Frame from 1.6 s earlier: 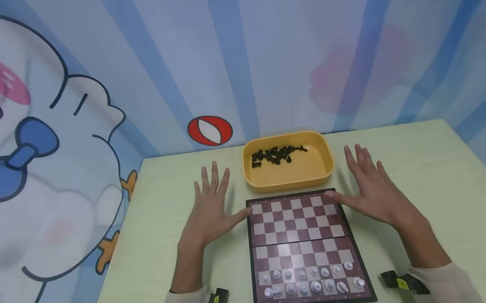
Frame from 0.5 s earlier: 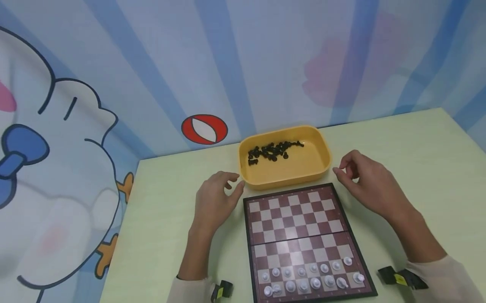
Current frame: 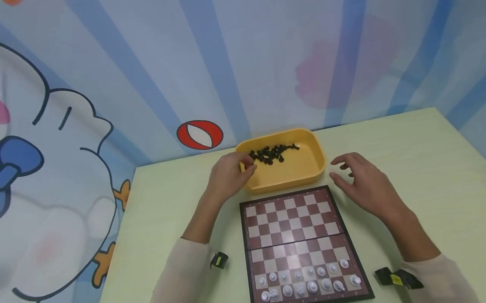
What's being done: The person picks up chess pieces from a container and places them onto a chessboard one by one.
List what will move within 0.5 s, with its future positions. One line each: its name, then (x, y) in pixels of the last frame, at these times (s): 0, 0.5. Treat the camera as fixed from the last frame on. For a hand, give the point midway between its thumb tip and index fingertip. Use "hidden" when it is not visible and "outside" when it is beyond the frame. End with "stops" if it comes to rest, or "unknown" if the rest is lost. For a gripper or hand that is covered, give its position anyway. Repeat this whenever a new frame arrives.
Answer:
left hand: (253, 165) (267, 158)

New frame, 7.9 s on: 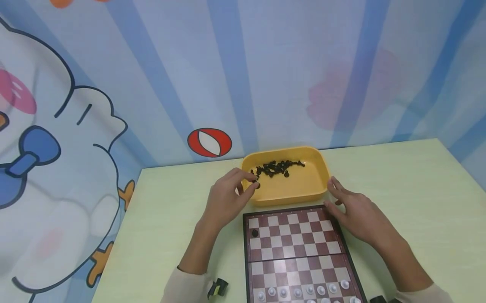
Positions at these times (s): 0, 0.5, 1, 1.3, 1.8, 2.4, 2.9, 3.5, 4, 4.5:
black chess piece: (257, 185) (252, 208) (251, 216) (252, 218) stops
left hand: (256, 181) (251, 203) (251, 211) (252, 214) (252, 214) (254, 216) (253, 214) (251, 195) (250, 179) (253, 171)

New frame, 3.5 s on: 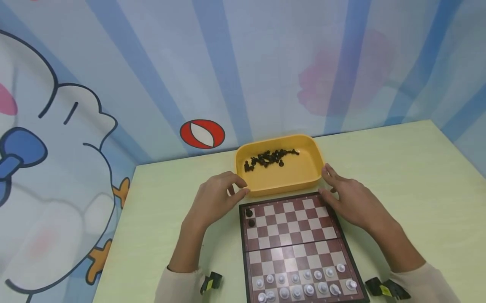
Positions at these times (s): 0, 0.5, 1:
left hand: (247, 187) (245, 171) (247, 163)

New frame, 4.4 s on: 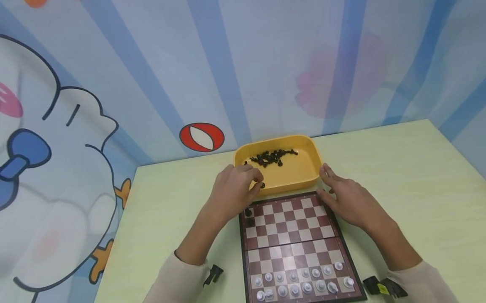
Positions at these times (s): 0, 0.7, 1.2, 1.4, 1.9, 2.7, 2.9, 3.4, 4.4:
black chess piece: (262, 185) (264, 207) (262, 216) (261, 218) stops
left hand: (260, 181) (261, 200) (261, 210) (259, 212) (259, 213) (259, 214) (259, 214) (259, 207) (249, 174)

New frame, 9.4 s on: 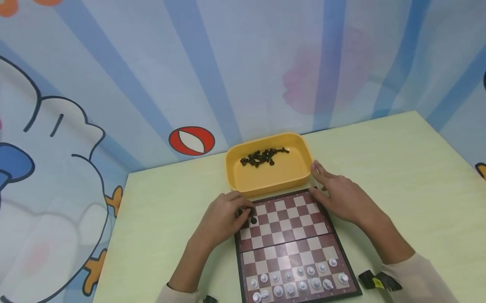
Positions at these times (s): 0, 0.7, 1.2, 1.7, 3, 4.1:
left hand: (251, 205) (252, 206) (253, 205) (252, 202) (238, 163) (239, 160)

